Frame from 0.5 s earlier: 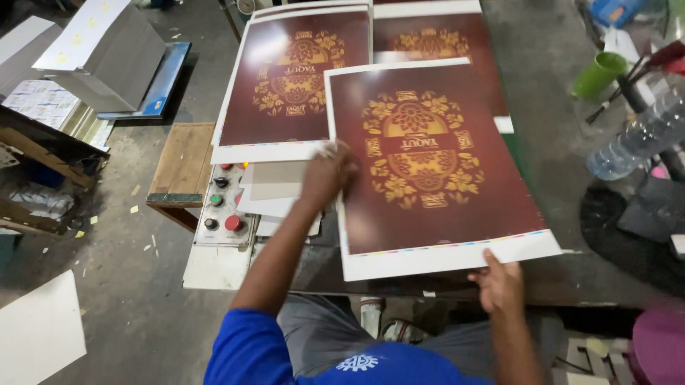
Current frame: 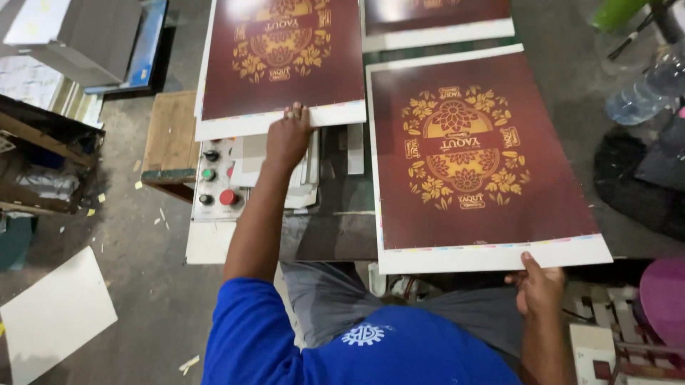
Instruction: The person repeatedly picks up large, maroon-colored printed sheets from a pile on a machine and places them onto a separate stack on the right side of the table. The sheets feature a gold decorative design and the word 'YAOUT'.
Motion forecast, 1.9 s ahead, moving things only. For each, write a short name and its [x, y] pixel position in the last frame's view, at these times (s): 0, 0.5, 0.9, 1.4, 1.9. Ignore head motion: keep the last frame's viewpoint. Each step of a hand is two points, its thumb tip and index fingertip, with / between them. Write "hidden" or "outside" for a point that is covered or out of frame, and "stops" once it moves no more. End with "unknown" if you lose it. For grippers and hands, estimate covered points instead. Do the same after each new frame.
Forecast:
maroon sheet with gold design: [462, 148] [450, 88] outside stops
maroon sheet with gold design: [284, 29] [275, 27] [325, 75] [435, 116] [457, 136]
left hand: [316, 126]/[302, 108] [311, 119]/[300, 117] [373, 179]/[368, 160] [337, 128]/[320, 101] [315, 132]/[296, 103]
right hand: [523, 252]/[528, 244] [500, 172]/[498, 168] [450, 216]/[447, 201] [518, 234]/[520, 222] [525, 244]/[527, 234]

